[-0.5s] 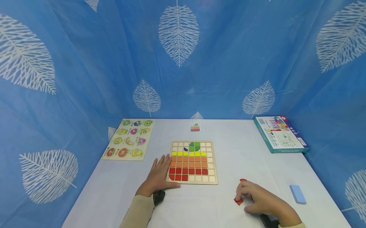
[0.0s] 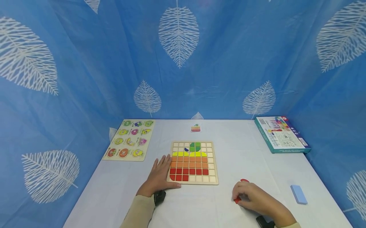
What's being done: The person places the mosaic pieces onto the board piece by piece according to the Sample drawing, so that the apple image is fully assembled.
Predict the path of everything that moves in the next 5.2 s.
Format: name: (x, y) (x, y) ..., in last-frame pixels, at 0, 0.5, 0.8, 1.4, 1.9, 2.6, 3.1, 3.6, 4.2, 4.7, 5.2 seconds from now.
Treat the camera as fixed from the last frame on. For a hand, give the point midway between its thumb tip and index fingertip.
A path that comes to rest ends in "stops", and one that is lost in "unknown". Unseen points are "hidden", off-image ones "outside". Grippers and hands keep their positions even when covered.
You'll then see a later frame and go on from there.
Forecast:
red square mosaic tile: (237, 199) (231, 192) (219, 185) (194, 176) (193, 177) stops
red square mosaic tile: (255, 198) (255, 198) (255, 198) (255, 198) (255, 198) hidden hidden (253, 197) (210, 180) (200, 178) (199, 178)
right hand: (237, 204) (229, 196) (219, 189) (193, 179) (191, 182) (216, 179) (246, 195) (250, 201) (209, 185) (198, 182) (198, 182)

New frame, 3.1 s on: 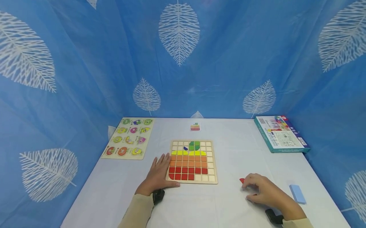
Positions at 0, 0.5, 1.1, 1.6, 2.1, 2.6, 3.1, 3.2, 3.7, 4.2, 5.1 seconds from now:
red square mosaic tile: hidden (253, 196) (209, 180) (199, 177) stops
red quarter-circle mosaic tile: (242, 181) (242, 181) (242, 181) (242, 181) (242, 181) (242, 181) (242, 181) (244, 182) (243, 182) (244, 181) (206, 176)
right hand: (245, 194) (249, 200) (209, 184) (197, 182) (197, 182) (212, 173) (242, 180) (244, 183) (242, 184) (242, 185) (208, 176)

